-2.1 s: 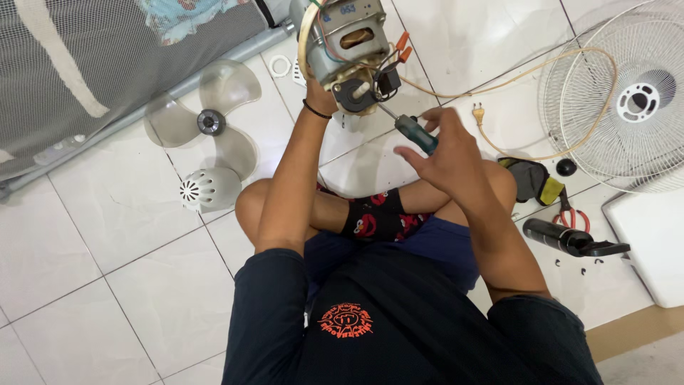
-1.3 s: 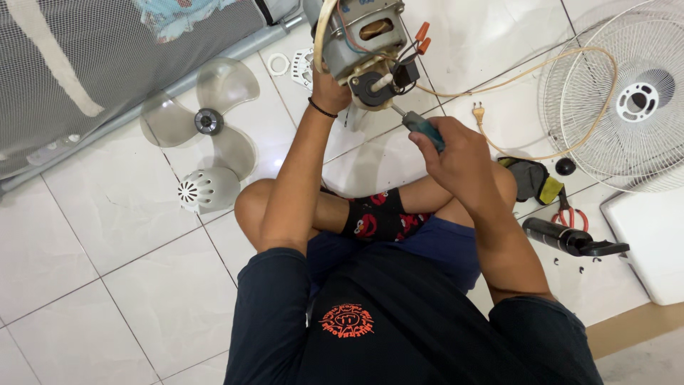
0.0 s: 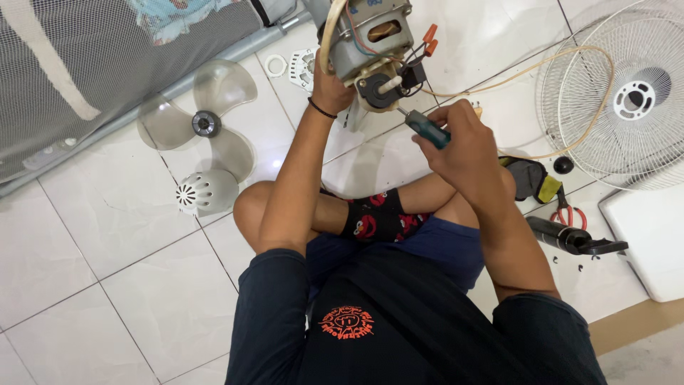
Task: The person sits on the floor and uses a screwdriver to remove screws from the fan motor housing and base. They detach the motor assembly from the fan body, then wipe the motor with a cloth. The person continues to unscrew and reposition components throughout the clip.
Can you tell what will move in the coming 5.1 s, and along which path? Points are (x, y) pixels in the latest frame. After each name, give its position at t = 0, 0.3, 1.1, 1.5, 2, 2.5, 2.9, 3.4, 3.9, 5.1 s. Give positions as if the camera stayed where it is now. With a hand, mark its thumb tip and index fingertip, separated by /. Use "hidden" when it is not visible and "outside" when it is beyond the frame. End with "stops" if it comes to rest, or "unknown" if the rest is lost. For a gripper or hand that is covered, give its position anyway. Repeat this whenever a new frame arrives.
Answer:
fan motor with white neck housing: (366, 41) (370, 41) (380, 39) (375, 45) (372, 47) (383, 36) (376, 38) (379, 38) (329, 50) (285, 140)
screwdriver with teal and gray handle: (421, 124) (424, 123) (421, 118) (421, 126) (423, 128) (421, 120) (420, 119) (420, 119) (405, 131) (405, 156)
left hand: (368, 66)/(367, 53) (372, 67)/(368, 58) (370, 71)/(355, 50) (375, 74)/(355, 40) (374, 66)/(367, 44) (369, 65)/(354, 51) (367, 76)/(356, 59) (371, 69)/(350, 48) (344, 80)/(339, 62) (283, 131)/(270, 111)
right hand: (413, 137)/(433, 118) (413, 134)/(429, 118) (419, 131)/(413, 116) (413, 136)/(413, 117) (413, 137)/(415, 118) (414, 130)/(415, 115) (411, 128)/(414, 118) (411, 125)/(414, 109) (381, 142)/(398, 132) (387, 173)/(401, 169)

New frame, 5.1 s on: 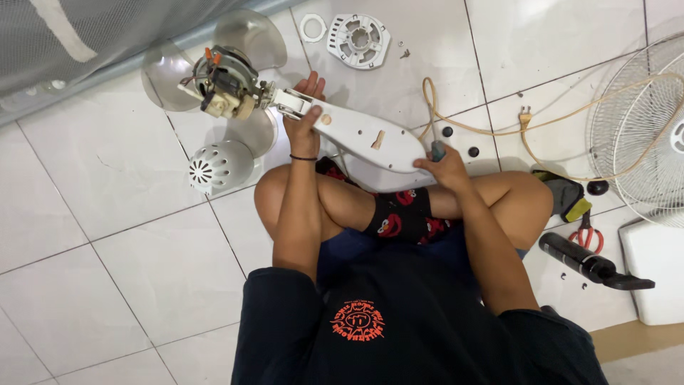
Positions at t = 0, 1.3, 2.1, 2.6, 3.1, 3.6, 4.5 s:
fan motor with white neck housing: (315, 115) (307, 112) (323, 105) (319, 106) (319, 104) (325, 99) (323, 98)
screwdriver with teal and gray handle: (437, 148) (503, 116) (445, 75) (443, 73) (496, 88) (494, 155) (484, 163)
small metal screw: (404, 55) (404, 55) (404, 55) (413, 54) (455, 52) (458, 121) (454, 124)
left hand: (318, 108)/(304, 82) (340, 119)/(320, 98) (358, 121)/(326, 99) (355, 121)/(328, 101) (354, 119)/(317, 97) (356, 108)/(319, 94) (357, 106)/(324, 95)
right hand: (415, 164)/(430, 160) (492, 116)/(480, 126) (449, 88)/(451, 72) (446, 86)/(450, 69) (501, 103)/(505, 79) (502, 170)/(502, 149) (497, 179)/(494, 160)

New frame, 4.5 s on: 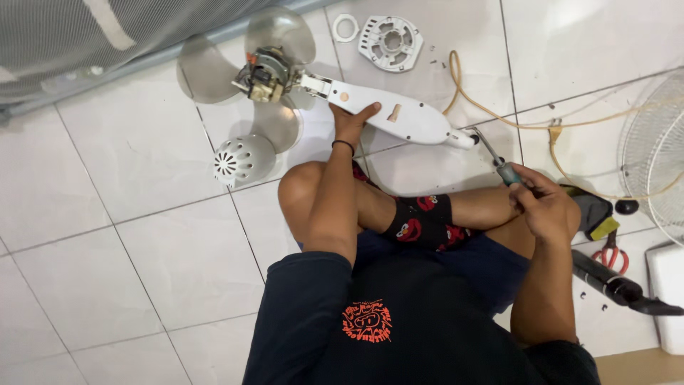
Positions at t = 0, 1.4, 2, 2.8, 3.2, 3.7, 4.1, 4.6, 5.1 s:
fan motor with white neck housing: (344, 96) (363, 100) stops
screwdriver with teal and gray handle: (503, 169) (491, 180) (471, 205) (470, 204) (471, 201) (464, 199) (449, 193) (451, 185) (454, 179)
small metal screw: (474, 128) (463, 137) (443, 166) (438, 169) (436, 165) (443, 158) (455, 152) (454, 145) (455, 141)
left hand: (377, 105)/(345, 93) (386, 137)/(367, 145) (431, 169)/(440, 163) (428, 163)/(434, 166) (429, 162)/(433, 165) (441, 161)/(442, 163) (451, 159)/(454, 163) (410, 139)/(416, 152) (354, 93)/(343, 85)
right hand: (515, 186)/(514, 167) (497, 194)/(497, 176) (476, 216)/(477, 199) (474, 217)/(476, 198) (474, 216)/(477, 195) (468, 221)/(470, 195) (445, 213)/(453, 192) (448, 202)/(458, 185) (450, 194)/(461, 179)

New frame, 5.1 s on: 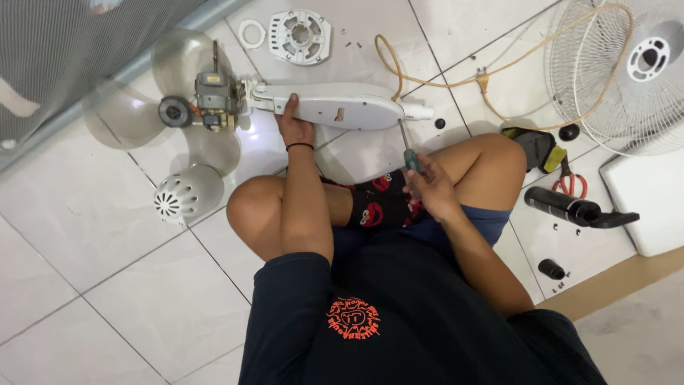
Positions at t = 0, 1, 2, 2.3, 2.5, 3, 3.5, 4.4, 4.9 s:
fan motor with white neck housing: (298, 103) (301, 111) (274, 111) (277, 109) (277, 109) (274, 103) stops
screwdriver with teal and gray handle: (409, 156) (447, 113) (406, 116) stops
left hand: (290, 96)/(278, 89) (299, 100)/(275, 95) (281, 100)/(252, 94) (281, 101)/(251, 94) (280, 100)/(252, 93) (281, 101)/(245, 91) (282, 100)/(243, 90) (277, 98)/(249, 90) (278, 98)/(242, 91)
right hand: (409, 172)/(417, 154) (459, 124)/(453, 119) (412, 139)/(419, 114) (409, 123)/(421, 119) (410, 135)/(421, 113) (415, 126)/(427, 111) (410, 129)/(427, 117) (406, 123)/(423, 120) (406, 124)/(422, 109)

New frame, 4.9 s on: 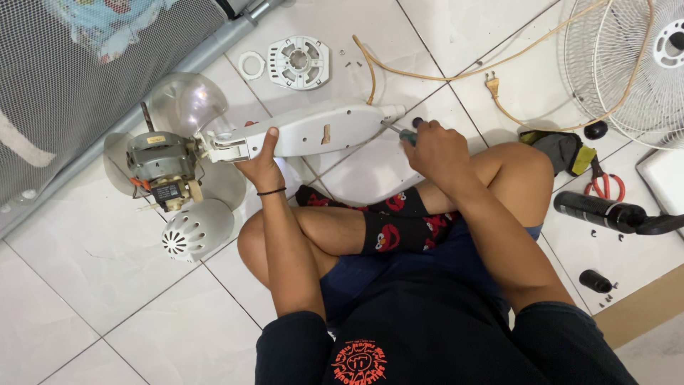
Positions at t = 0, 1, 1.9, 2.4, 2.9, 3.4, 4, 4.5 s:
fan motor with white neck housing: (264, 138) (261, 139) (263, 139) (241, 152) (291, 73) (305, 65) (353, 34) (388, 27)
screwdriver with teal and gray handle: (406, 135) (404, 132) (404, 128) (401, 126) (411, 126) (409, 121) (407, 115) (404, 120)
left hand: (273, 131)/(239, 126) (272, 132)/(241, 126) (273, 130)/(243, 126) (281, 128)/(241, 129) (352, 69)/(310, 65) (380, 63)/(354, 55) (380, 20)/(354, 18) (409, 22)/(380, 7)
right hand: (405, 145)/(421, 128) (403, 140)/(419, 134) (405, 141)/(418, 130) (408, 136)/(416, 122) (414, 138)/(426, 121) (410, 131)/(423, 117) (406, 122)/(419, 119) (406, 126)/(414, 126)

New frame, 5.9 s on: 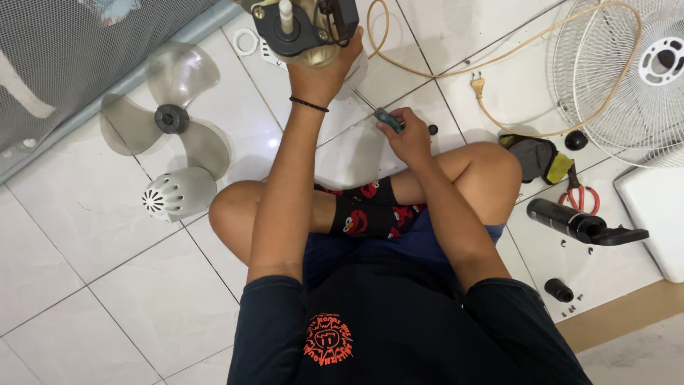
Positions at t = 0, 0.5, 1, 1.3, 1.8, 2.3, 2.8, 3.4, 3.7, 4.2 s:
fan motor with white neck housing: (315, 27) (313, 22) (307, 25) (298, 23) (297, 23) (322, 24) (268, 15) (270, 17) (249, 38) (200, 127)
screwdriver with teal and gray handle: (382, 115) (379, 113) (378, 115) (377, 117) (377, 117) (377, 118) (372, 116) (372, 116) (378, 123) (403, 102)
left hand: (361, 32)/(347, 27) (354, 25)/(336, 22) (353, 28)/(333, 27) (347, 24)/(324, 19) (347, 26)/(322, 20) (362, 29)/(344, 18) (321, 19)/(291, 9) (323, 21)/(292, 13) (301, 40)/(266, 22) (257, 114)/(217, 103)
right hand: (380, 126)/(394, 119) (378, 126)/(386, 110) (377, 127)/(382, 109) (376, 124)/(378, 105) (375, 127)/(377, 106) (374, 126)/(375, 107) (368, 126)/(368, 106) (370, 123)/(370, 107) (377, 131)/(381, 115) (402, 112)/(408, 101)

